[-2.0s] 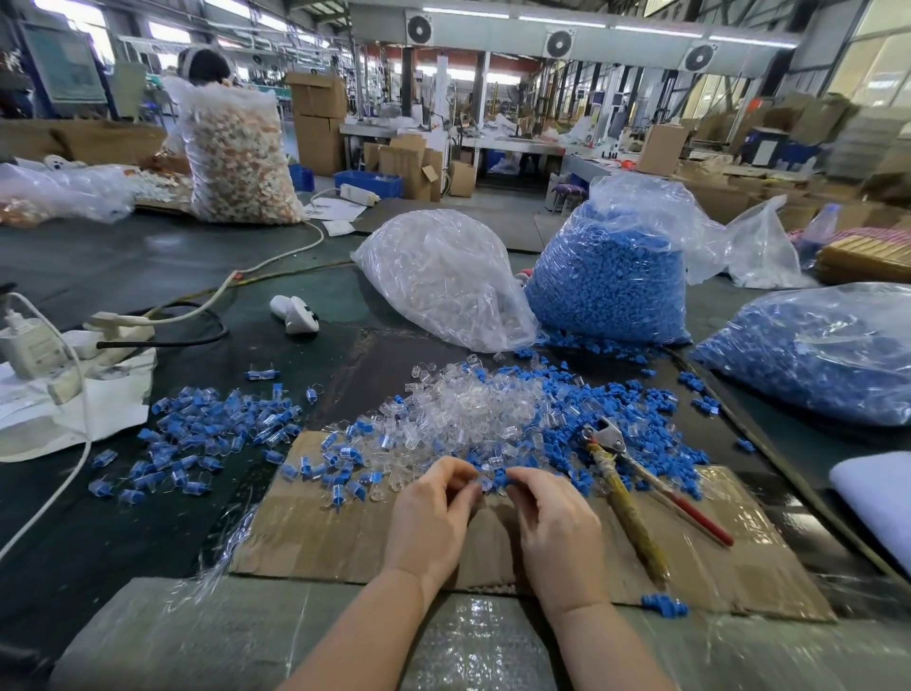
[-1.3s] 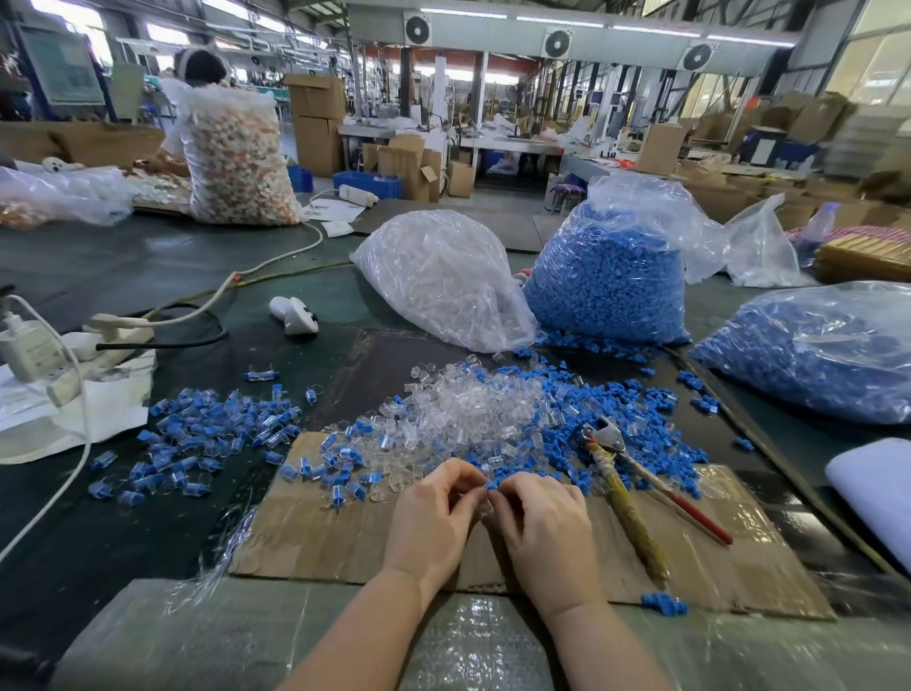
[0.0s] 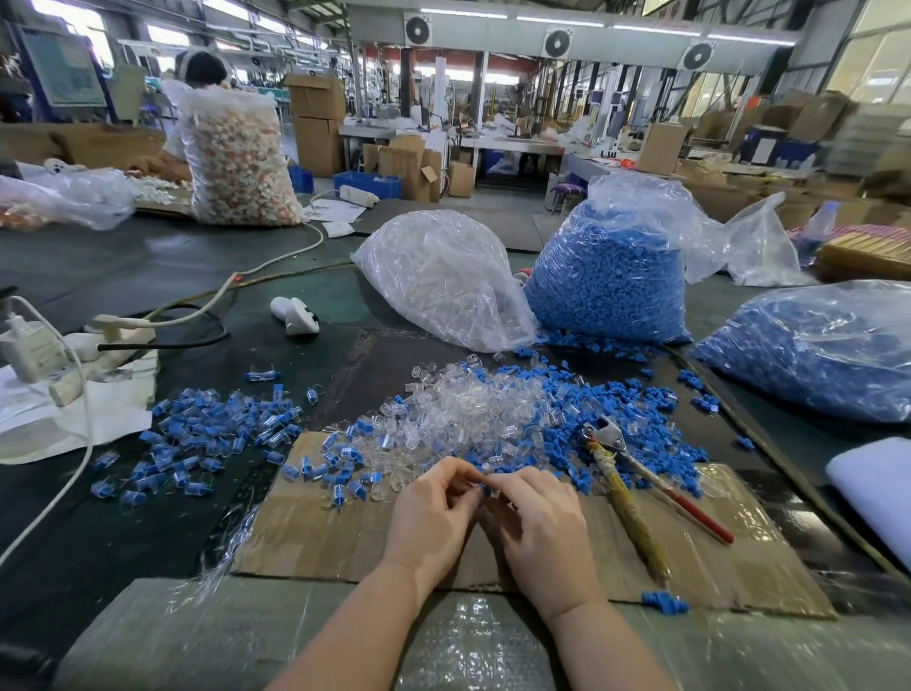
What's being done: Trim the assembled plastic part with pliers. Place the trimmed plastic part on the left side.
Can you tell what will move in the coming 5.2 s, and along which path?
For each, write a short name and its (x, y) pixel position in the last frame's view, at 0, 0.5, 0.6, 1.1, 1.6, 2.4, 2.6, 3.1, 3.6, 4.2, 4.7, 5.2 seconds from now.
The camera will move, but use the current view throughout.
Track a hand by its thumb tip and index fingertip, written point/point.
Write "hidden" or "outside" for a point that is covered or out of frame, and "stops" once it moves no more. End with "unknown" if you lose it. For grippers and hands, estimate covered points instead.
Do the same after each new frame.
pliers with red and yellow handles: (641, 489) (641, 489) (626, 468) (620, 463) (512, 488) (516, 490) (520, 492) (582, 470) (645, 478) (665, 493) stops
small blue and clear plastic part: (484, 486) (480, 485) (481, 484) (479, 482) (468, 443) (466, 441) (470, 444) hidden hidden hidden hidden hidden
left hand: (478, 487)/(489, 484) (481, 487)/(489, 485) (482, 486)/(489, 485) (479, 485)/(486, 482) (462, 446)/(468, 439) (458, 441)/(461, 436) (461, 444)/(465, 436) (353, 417)/(358, 407) (376, 434)/(378, 416) (489, 478)/(495, 457) (511, 487)/(520, 466) (508, 491)/(518, 453)
right hand: (477, 507)/(483, 487) (602, 469)/(655, 445) (603, 471)/(663, 450) (609, 468)/(645, 484) (513, 497)/(528, 520) (522, 527)/(520, 523) (524, 517)/(527, 524) (555, 484)/(581, 449) (610, 484)/(665, 453) (526, 480)/(528, 469) (556, 477)/(538, 462) (515, 479)/(530, 480)

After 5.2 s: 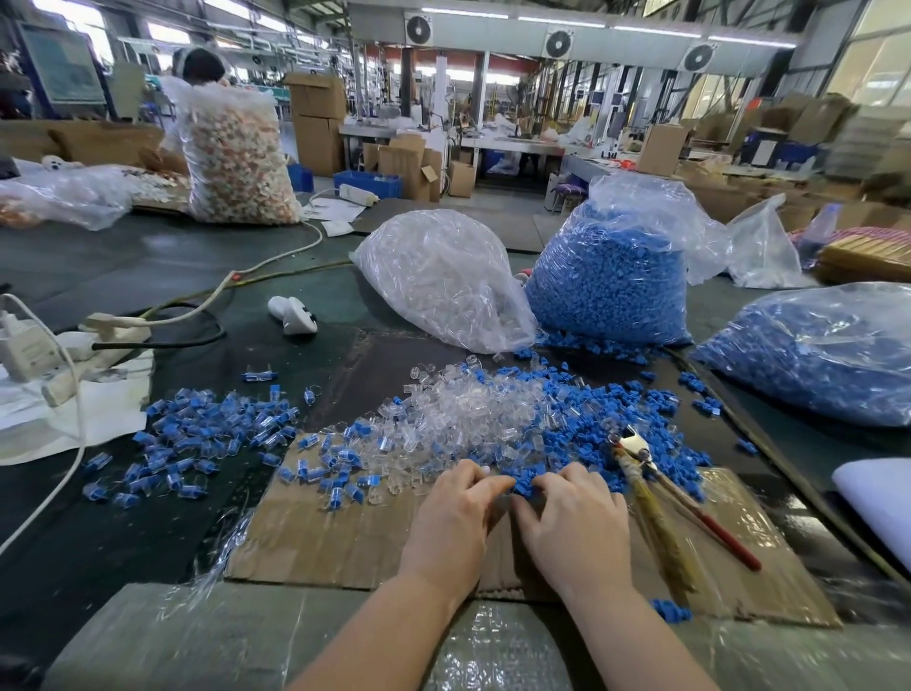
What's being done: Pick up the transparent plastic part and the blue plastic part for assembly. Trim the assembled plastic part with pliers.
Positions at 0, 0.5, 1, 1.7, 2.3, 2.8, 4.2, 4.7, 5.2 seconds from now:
left hand: (507, 495)/(518, 456) (502, 489)/(509, 477) (507, 491)/(511, 475) (484, 483)/(496, 480) (487, 487)/(498, 481) (496, 498)/(498, 495) stops
right hand: (515, 483)/(530, 484) (550, 478)/(549, 481) (530, 473)/(535, 476) (534, 501)/(525, 487) (511, 503)/(509, 492) (499, 510)/(503, 507) (488, 513)/(495, 498) stops

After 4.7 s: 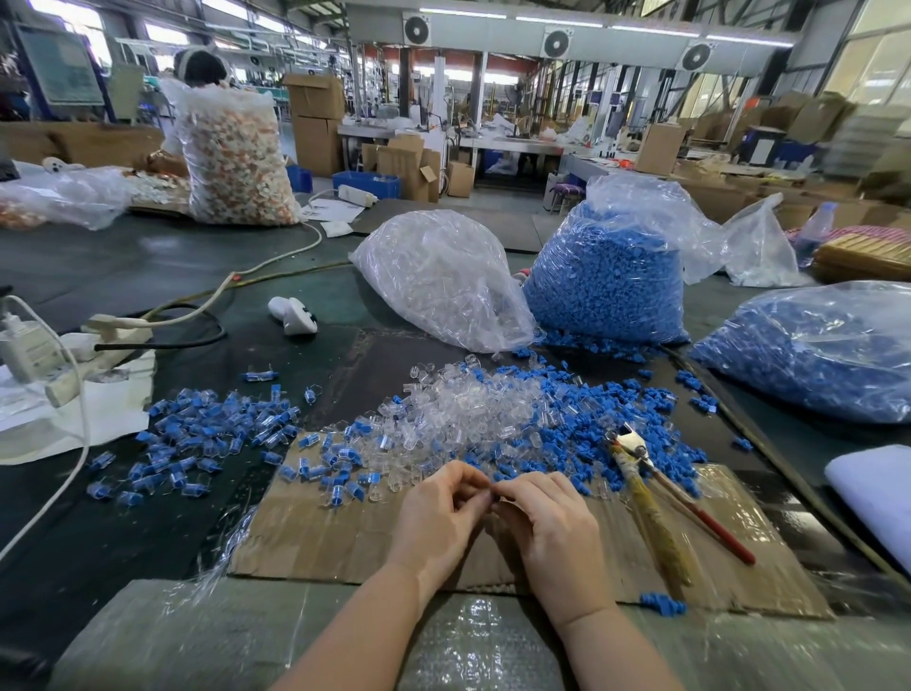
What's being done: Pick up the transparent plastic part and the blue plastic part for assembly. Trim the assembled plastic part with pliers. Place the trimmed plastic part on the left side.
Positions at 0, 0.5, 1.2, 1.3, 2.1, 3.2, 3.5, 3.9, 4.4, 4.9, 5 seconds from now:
pliers with red and yellow handles: (662, 496) (662, 496) (643, 477) (646, 484) (525, 481) (509, 493) (509, 495) (572, 464) (613, 473) (628, 486) (628, 486)
small blue and clear plastic part: (491, 489) (491, 489) (487, 490) (487, 488) (468, 437) (462, 443) (459, 444) hidden hidden hidden hidden
left hand: (492, 493)/(497, 490) (489, 492)/(496, 490) (487, 492)/(493, 488) (488, 490)/(493, 487) (461, 441)/(464, 439) (452, 447)/(456, 445) (452, 447)/(456, 444) (348, 425)/(353, 414) (412, 441)/(416, 427) (494, 482)/(504, 443) (503, 485)/(515, 447)
right hand: (485, 506)/(494, 496) (487, 510)/(493, 496) (617, 483)/(682, 456) (621, 494)/(685, 475) (513, 494)/(527, 520) (524, 533)/(510, 530) (522, 531)/(509, 532) (564, 501)/(577, 443) (589, 478)/(638, 452) (539, 468)/(520, 460) (537, 469)/(521, 466)

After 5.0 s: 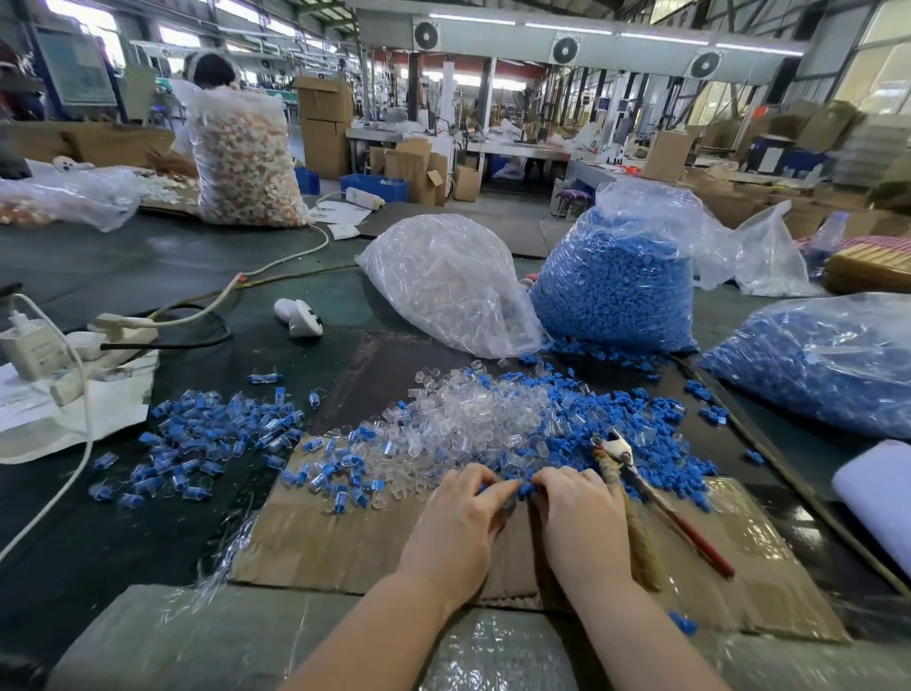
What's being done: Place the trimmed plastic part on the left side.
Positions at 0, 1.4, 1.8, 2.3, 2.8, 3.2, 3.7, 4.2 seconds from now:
pliers with red and yellow handles: (645, 502) (645, 502) (645, 502) (645, 502) (645, 502) (645, 502) (588, 490) (515, 517)
small blue and clear plastic part: hidden (486, 494) (491, 496) (489, 496) (490, 494) (485, 498) (477, 481) (465, 456)
left hand: (509, 496)/(522, 456) (476, 490)/(484, 488) (483, 500)/(491, 496) (479, 494)/(492, 492) (488, 499)/(491, 495) (486, 500)/(491, 496) (479, 482)/(480, 477) (458, 459)/(461, 457)
right hand: (544, 479)/(528, 475) (498, 506)/(502, 511) (497, 513)/(509, 523) (486, 521)/(491, 492) (490, 516)/(492, 483) (609, 486)/(661, 458) (573, 486)/(590, 472) (517, 530)/(526, 541)

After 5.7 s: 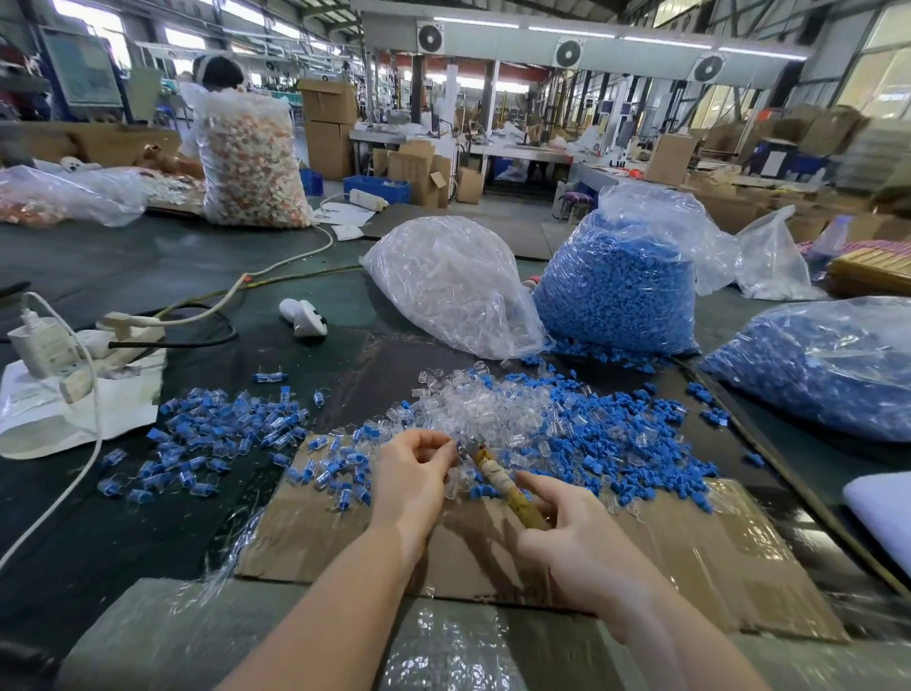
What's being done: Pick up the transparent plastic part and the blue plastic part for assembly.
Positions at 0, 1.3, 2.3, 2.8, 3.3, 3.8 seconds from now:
pliers with red and yellow handles: (521, 500) (627, 482) (654, 503) stops
small blue and clear plastic part: hidden hidden hidden (480, 488) (497, 499) (495, 503)
left hand: (450, 443)/(455, 440) (464, 483)/(469, 464) (482, 488)/(484, 491) (480, 491)/(484, 481) (488, 507)/(490, 499) (488, 504)/(493, 501)
right hand: (513, 534)/(501, 470) (605, 476)/(647, 454) (574, 475)/(562, 471) (513, 501)/(509, 498) (504, 508)/(505, 513) (495, 516)/(499, 521)

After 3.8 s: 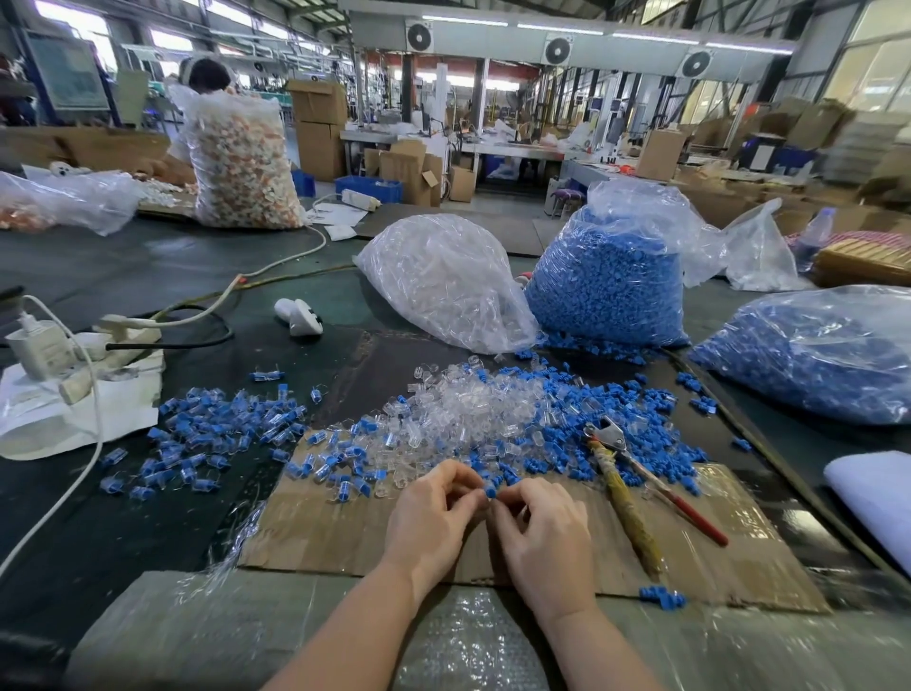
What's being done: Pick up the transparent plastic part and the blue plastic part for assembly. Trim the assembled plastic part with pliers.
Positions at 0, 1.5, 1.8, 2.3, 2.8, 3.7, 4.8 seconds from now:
pliers with red and yellow handles: (639, 489) (603, 457) (525, 481) (525, 495) (521, 497) (596, 467) (637, 482)
small blue and clear plastic part: (490, 490) (479, 478) (475, 443) (471, 450) (469, 451) hidden hidden
left hand: (482, 492)/(488, 489) (479, 477)/(478, 472) (472, 442)/(473, 440) (463, 451)/(467, 450) (461, 453)/(466, 450) (358, 424)/(364, 416) (504, 487)/(504, 462)
right hand: (489, 503)/(493, 508) (591, 455)/(612, 477) (522, 479)/(533, 514) (538, 537)/(523, 532) (530, 522)/(521, 532) (578, 481)/(608, 436) (532, 475)/(528, 461)

